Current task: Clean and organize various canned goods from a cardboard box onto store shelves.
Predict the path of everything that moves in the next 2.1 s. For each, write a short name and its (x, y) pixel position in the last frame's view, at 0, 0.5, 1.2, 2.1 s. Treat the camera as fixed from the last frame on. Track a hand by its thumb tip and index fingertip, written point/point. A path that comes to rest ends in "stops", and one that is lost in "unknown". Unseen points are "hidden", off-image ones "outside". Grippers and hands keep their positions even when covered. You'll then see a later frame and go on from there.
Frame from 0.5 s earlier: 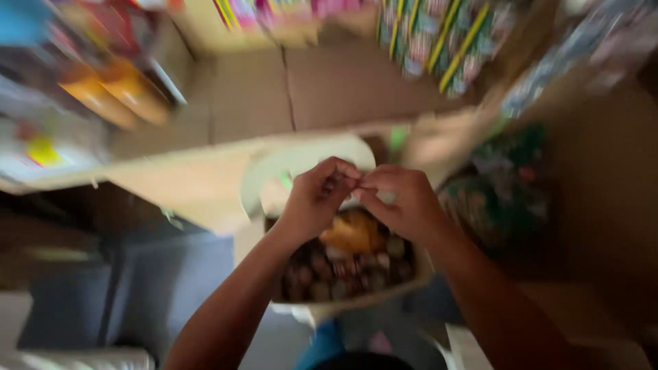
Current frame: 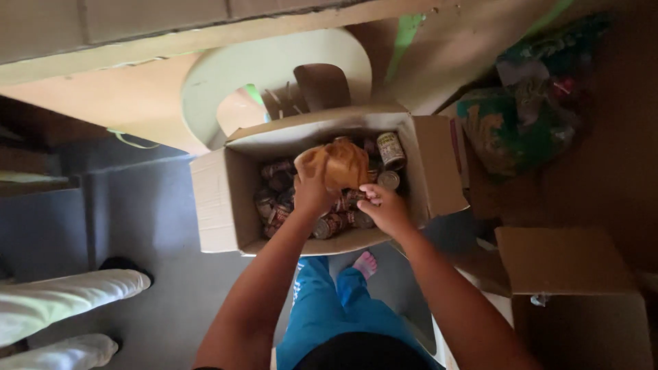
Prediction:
orange cleaning cloth: (338, 164) (377, 193) (375, 196) (352, 209)
left hand: (335, 192)/(327, 152) (385, 212)/(380, 201) (358, 184)/(366, 173) (320, 185)/(316, 160)
right hand: (359, 201)/(362, 186) (386, 174)/(387, 158) (376, 182)/(369, 166) (357, 222)/(350, 191)

